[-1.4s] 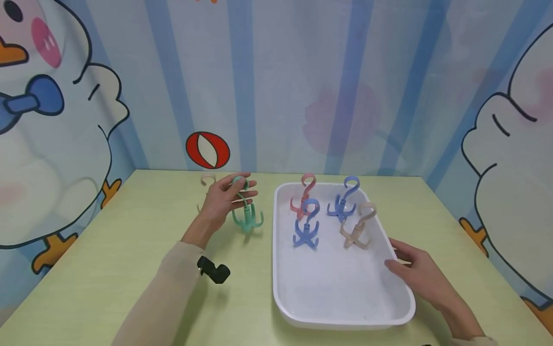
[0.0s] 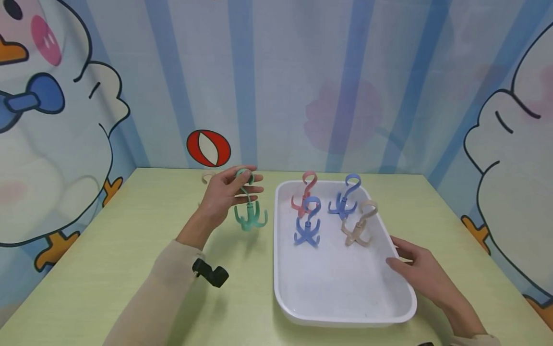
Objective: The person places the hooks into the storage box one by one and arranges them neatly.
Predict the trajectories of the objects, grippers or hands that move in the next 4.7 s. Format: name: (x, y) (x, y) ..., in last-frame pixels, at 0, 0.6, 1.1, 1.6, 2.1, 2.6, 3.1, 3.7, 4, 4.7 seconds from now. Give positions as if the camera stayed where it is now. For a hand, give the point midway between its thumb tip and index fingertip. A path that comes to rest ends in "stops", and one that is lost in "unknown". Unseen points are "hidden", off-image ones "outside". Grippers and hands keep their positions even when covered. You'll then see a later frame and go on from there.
green plastic hook: (251, 212) (255, 214) (263, 216) (274, 222) (279, 227) (292, 228) (302, 229) (310, 228) (316, 229) (330, 232)
left hand: (256, 172) (261, 172) (270, 174) (284, 180) (291, 184) (305, 185) (315, 185) (323, 186) (327, 186) (340, 189)

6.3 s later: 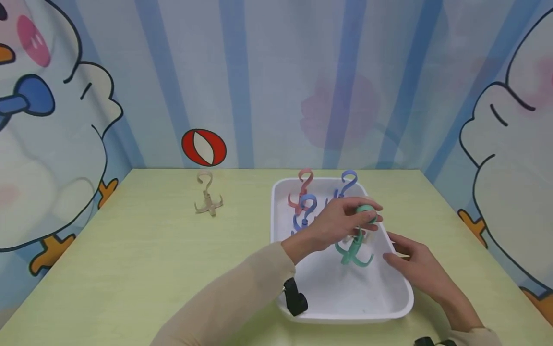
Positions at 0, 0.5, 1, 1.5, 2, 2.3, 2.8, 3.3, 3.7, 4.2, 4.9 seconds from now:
green plastic hook: (356, 245) (360, 247) (366, 252) (365, 258) (364, 263) stops
left hand: (370, 210) (376, 216) (379, 222) (379, 231) (376, 236) (375, 239) (372, 231) (358, 208) (335, 196) (308, 183) (283, 181)

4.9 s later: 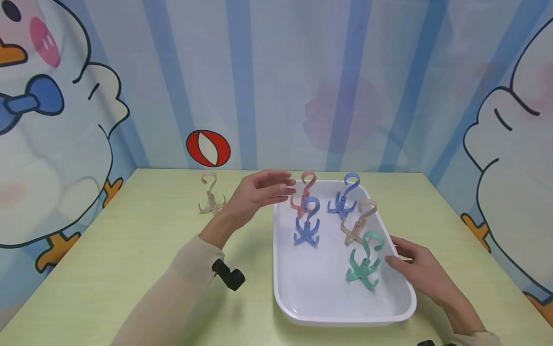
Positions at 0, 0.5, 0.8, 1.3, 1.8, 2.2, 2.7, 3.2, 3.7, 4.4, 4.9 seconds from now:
left hand: (287, 182) (269, 181) (263, 180) (248, 175) (236, 174) (229, 174) (222, 176) (217, 178) (211, 180) (206, 179) (211, 175)

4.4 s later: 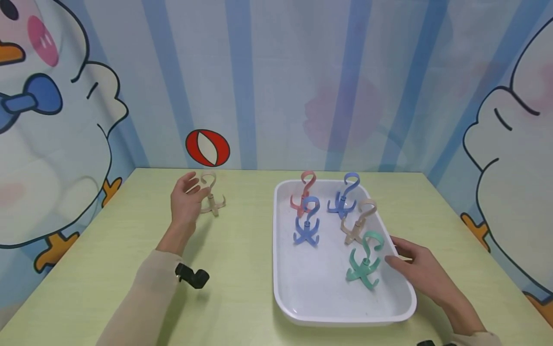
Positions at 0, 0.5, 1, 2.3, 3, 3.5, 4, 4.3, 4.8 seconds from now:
beige plastic hook: (211, 200) (211, 200) (212, 199) (213, 204) (217, 205) (222, 208) (227, 211) stops
left hand: (206, 179) (211, 175) (216, 175) (223, 178) (225, 179) (231, 184) (236, 184) stops

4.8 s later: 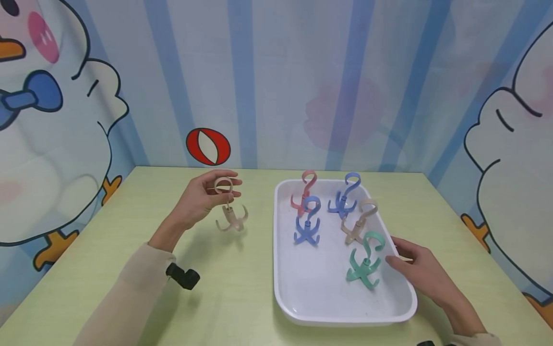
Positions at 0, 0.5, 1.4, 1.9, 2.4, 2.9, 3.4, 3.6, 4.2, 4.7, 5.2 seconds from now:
beige plastic hook: (230, 213) (234, 216) (244, 220) (252, 221) (260, 225) (269, 232) (275, 237) (279, 240) (287, 245) (294, 250) (300, 258)
left hand: (239, 185) (243, 187) (252, 189) (258, 189) (266, 193) (275, 199) (282, 204) (287, 207) (295, 212) (304, 219) (312, 229)

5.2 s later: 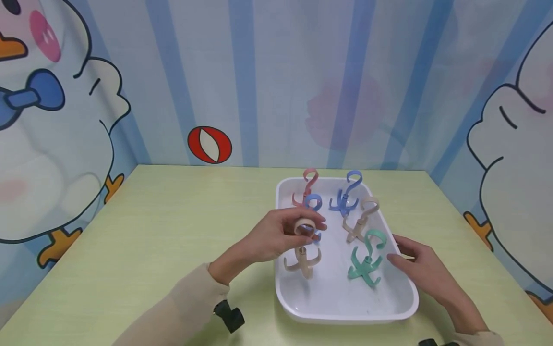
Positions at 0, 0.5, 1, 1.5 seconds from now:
left hand: (313, 227) (318, 233) stops

